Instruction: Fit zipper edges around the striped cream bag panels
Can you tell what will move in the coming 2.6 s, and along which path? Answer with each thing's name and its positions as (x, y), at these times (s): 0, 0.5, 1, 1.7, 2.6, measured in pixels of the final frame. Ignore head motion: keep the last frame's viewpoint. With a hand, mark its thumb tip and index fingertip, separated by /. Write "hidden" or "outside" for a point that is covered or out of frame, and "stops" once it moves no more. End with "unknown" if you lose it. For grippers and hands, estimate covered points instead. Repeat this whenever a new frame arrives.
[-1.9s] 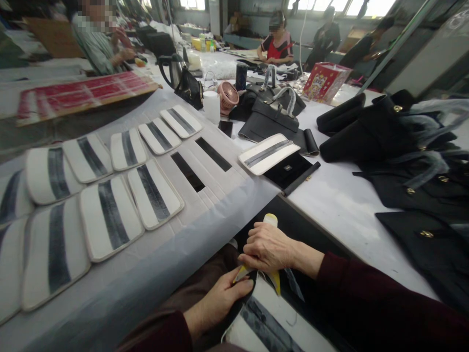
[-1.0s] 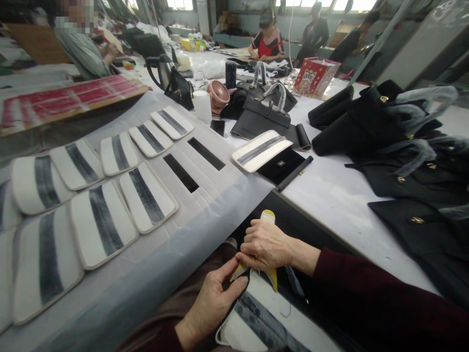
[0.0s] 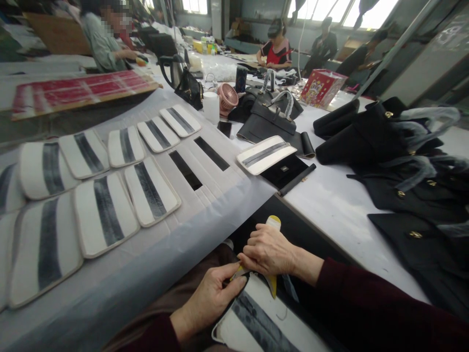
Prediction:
yellow and white forked scraper tool: (267, 251) (266, 254) (267, 255) (273, 276) (282, 269)
black handbag with striped cream base: (265, 323) (266, 328) (266, 326) (282, 351) (290, 347)
left hand: (246, 279)/(250, 284) (245, 279)/(251, 268) (247, 281)/(246, 276) (244, 256)/(255, 278) (252, 275)/(261, 266)
right hand: (240, 258)/(256, 259) (240, 256)/(255, 259) (240, 257)/(255, 261) (248, 264)/(261, 276) (269, 257)/(259, 236)

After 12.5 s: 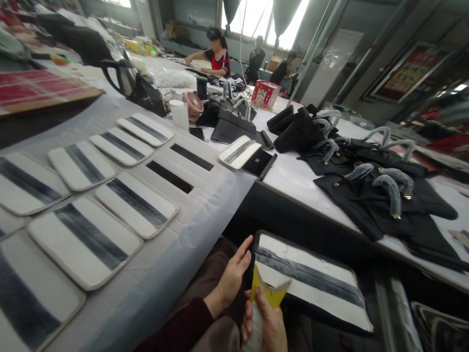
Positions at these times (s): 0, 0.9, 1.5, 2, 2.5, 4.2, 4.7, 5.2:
yellow and white forked scraper tool: (264, 303) (268, 303) (269, 299) (322, 256) (310, 196) stops
black handbag with striped cream base: (308, 279) (309, 274) (314, 277) (301, 270) (310, 272) (310, 273) (307, 274) (301, 273)
left hand: (249, 252)/(253, 238) (252, 270)/(250, 245) (257, 272)/(251, 246) (253, 269)/(250, 246) (254, 269)/(251, 244) unknown
right hand: (259, 287)/(245, 295) (263, 286)/(249, 293) (260, 284)/(248, 297) (302, 238)/(298, 238) (301, 193)/(312, 191) (267, 292)/(263, 280) (266, 291)/(262, 278) (365, 319)/(362, 310)

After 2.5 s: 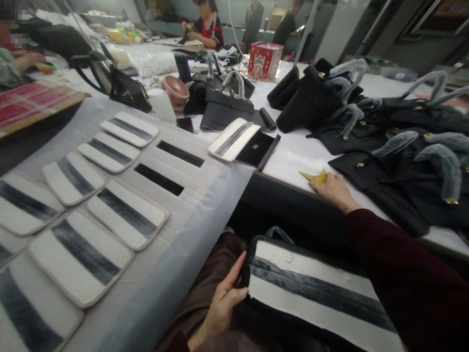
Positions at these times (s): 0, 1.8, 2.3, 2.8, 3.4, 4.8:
black handbag with striped cream base: (320, 293) (319, 296) (316, 296) (308, 296) (314, 292) (308, 285)
right hand: (311, 181)/(326, 177) (264, 318)/(258, 304) (261, 318)/(255, 301) outside (322, 288)/(316, 278) (392, 277)/(362, 263)

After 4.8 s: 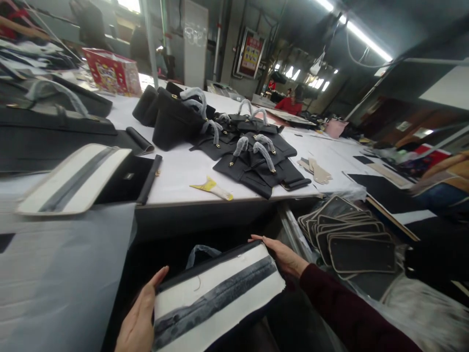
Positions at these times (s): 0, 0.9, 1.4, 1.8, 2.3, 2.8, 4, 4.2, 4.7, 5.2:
black handbag with striped cream base: (218, 296) (220, 301) (219, 301) (206, 319) (206, 333) (204, 338) (215, 332) (211, 340) (206, 343) (211, 325)
left hand: (150, 281)/(162, 270) (183, 301)/(172, 267) (180, 300)/(182, 269) (180, 301)/(187, 273) (174, 314)/(185, 283) (124, 325)/(147, 287) (117, 330)/(144, 293) (123, 331)/(144, 296) (119, 327)/(142, 297) (123, 316)/(142, 302)
right hand: (261, 237)/(250, 237) (256, 253)/(257, 229) (234, 249)/(229, 248) (200, 280)/(194, 266) (177, 287)/(186, 270) (257, 284)/(234, 271) (266, 261)/(257, 271) (189, 347)/(184, 326) outside outside

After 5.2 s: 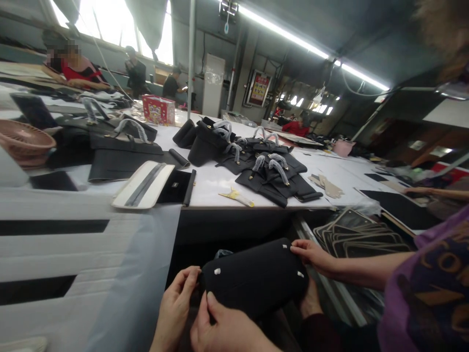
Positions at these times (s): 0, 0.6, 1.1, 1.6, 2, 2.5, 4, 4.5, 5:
black handbag with striped cream base: (254, 290) (252, 291) (252, 295) (255, 289) (254, 289) (254, 293) (252, 297) (253, 297) (246, 299)
black base panel with metal feet: (254, 277) (252, 277) (255, 280) (254, 276) (253, 276) (256, 278) hidden (252, 281) (243, 285)
left hand: (197, 271)/(201, 272) (200, 277)/(202, 278) (199, 275)/(202, 280) (205, 275)/(204, 277) (203, 275)/(202, 280) (201, 274)/(200, 282) unknown
right hand: (194, 319)/(184, 300) (195, 312)/(176, 324) (231, 301)/(216, 305) (295, 244)/(280, 248) (291, 245)/(289, 255) outside/(179, 348) (204, 312)/(196, 299) (200, 346)/(194, 326) (201, 343)/(192, 323)

